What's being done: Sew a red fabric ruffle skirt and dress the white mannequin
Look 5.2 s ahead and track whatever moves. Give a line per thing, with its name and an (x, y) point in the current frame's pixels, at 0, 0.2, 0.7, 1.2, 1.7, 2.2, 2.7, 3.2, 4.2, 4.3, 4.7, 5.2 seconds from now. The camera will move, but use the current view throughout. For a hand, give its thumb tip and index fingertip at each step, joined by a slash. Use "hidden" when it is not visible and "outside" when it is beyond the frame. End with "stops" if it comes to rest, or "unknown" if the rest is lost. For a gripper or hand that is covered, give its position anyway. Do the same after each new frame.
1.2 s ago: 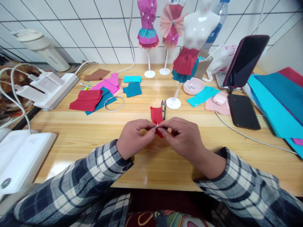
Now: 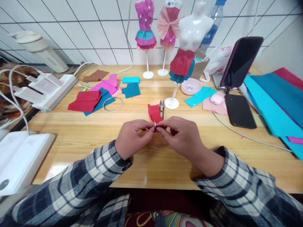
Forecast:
red fabric strip: (155, 116) (153, 117) (151, 119) (157, 130) (148, 136) (131, 124) (138, 123) (152, 119) (156, 127) (155, 126) stops
left hand: (152, 128)/(156, 130) (153, 130)/(155, 131) (154, 133)/(156, 135) (152, 131)/(152, 136) (135, 126)/(137, 131) (118, 116)/(122, 123) (129, 120)/(131, 124) (142, 124)/(149, 125) (140, 121)/(145, 122) (139, 125)/(145, 125) (142, 129)/(148, 127) (141, 127)/(144, 129)
right hand: (160, 128)/(157, 127) (159, 129)/(157, 128) (161, 132)/(161, 132) (170, 119)/(170, 120) (180, 112)/(179, 112) (228, 35)/(227, 38) (211, 58)/(207, 52) (165, 107)/(154, 123) (163, 135)/(161, 122) (168, 132)/(166, 120) (168, 137)/(165, 135) (165, 136)/(165, 135)

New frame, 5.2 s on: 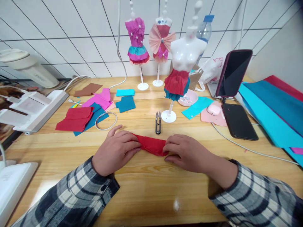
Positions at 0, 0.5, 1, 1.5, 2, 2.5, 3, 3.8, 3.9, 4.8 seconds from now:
red fabric strip: (152, 145) (152, 144) (154, 145) (155, 144) (154, 143) (152, 139) (153, 137) (153, 140) (151, 140) (154, 140)
left hand: (138, 147)/(141, 148) (138, 147)/(139, 148) (143, 146)/(146, 145) (142, 147)/(146, 145) (146, 146)/(146, 145) (144, 146)/(144, 141) (142, 141)/(146, 140) (141, 141)/(143, 140) (142, 140)/(144, 140) (145, 143)/(146, 141)
right hand: (166, 156)/(165, 154) (171, 154)/(166, 150) (168, 151)/(166, 151) (170, 147)/(168, 149) (163, 152)/(156, 140) (163, 151)/(161, 151) (166, 139)/(158, 135) (165, 144)/(158, 140) (164, 145)/(160, 143) (167, 145)/(166, 145)

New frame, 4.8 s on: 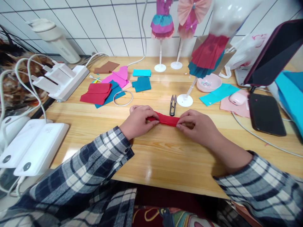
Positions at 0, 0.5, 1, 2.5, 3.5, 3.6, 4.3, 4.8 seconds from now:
red fabric strip: (167, 120) (166, 121) (169, 121) (164, 118) (164, 119) (163, 119) (161, 118) (162, 113)
left hand: (158, 121)/(158, 120) (158, 122)/(157, 117) (158, 117)/(158, 119) (154, 120)/(152, 120) (158, 120)/(151, 120) (157, 119)/(152, 119) (161, 127)/(164, 125) (161, 128)/(164, 125)
right hand: (178, 126)/(177, 126) (181, 128)/(178, 129) (182, 127)/(181, 128) (174, 123)/(176, 125) (178, 123)/(184, 119) (183, 123)/(186, 119) (186, 120)/(176, 118) (176, 124)/(176, 126)

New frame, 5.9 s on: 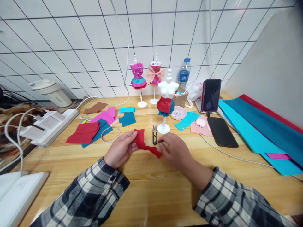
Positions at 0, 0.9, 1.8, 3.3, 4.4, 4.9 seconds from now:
red fabric strip: (146, 146) (155, 147) (159, 142) (147, 156) (175, 105) (172, 113)
white mannequin with red and teal skirt: (166, 102) (166, 102) (166, 102) (166, 102) (165, 98) (155, 102)
left hand: (139, 133)/(141, 135) (151, 153)/(150, 154) (150, 152)/(150, 154) (149, 144)/(153, 148) (171, 97)/(163, 90) unknown
right hand: (159, 146)/(157, 145) (162, 128)/(165, 126) (162, 130)/(163, 128) (151, 149)/(145, 135) (181, 104)/(178, 106) (204, 112)/(194, 109)

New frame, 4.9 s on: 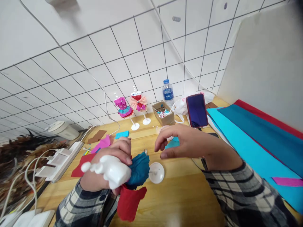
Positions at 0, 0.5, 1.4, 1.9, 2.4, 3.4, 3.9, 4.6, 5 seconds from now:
red fabric strip: (139, 157) (123, 183) (134, 164) (147, 181) (161, 179) (121, 187) (113, 198) (116, 193) (118, 194)
white mannequin with red and teal skirt: (123, 148) (95, 171) (119, 153) (142, 128) (139, 130) (138, 134) stops
black thread snips: (146, 153) (146, 153) (146, 153) (146, 153) (146, 153) (146, 153) (146, 153) (148, 171) (137, 187)
right hand: (160, 161)/(156, 153) (153, 171)/(149, 167) (144, 173)/(151, 172) (153, 175)/(148, 173) (160, 180)/(150, 181) (125, 176)/(129, 172) (140, 168)/(142, 168) (147, 176)/(145, 176) (136, 186)/(140, 198)

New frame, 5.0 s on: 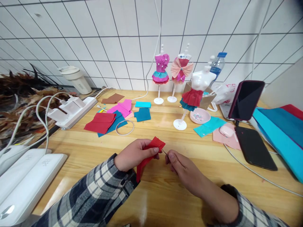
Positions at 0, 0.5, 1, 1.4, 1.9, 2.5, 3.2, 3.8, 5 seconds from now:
red fabric strip: (150, 154) (149, 158) (152, 158) (152, 158) (153, 159) (151, 158) (153, 160) (151, 164) (152, 167)
left hand: (163, 151)/(162, 153) (164, 153)/(162, 157) (166, 156)/(167, 157) (165, 156)/(166, 155) (165, 158)/(167, 159) (165, 156)/(165, 157) (167, 160)/(164, 158) (167, 154)/(163, 158) (167, 164)/(164, 164)
right hand: (169, 152)/(167, 165) (168, 155)/(168, 167) (168, 155)/(167, 167) (167, 156)/(168, 167) (167, 156)/(167, 166) (167, 155)/(169, 168) (167, 154)/(164, 167) (167, 154)/(167, 166) (165, 158)/(168, 171)

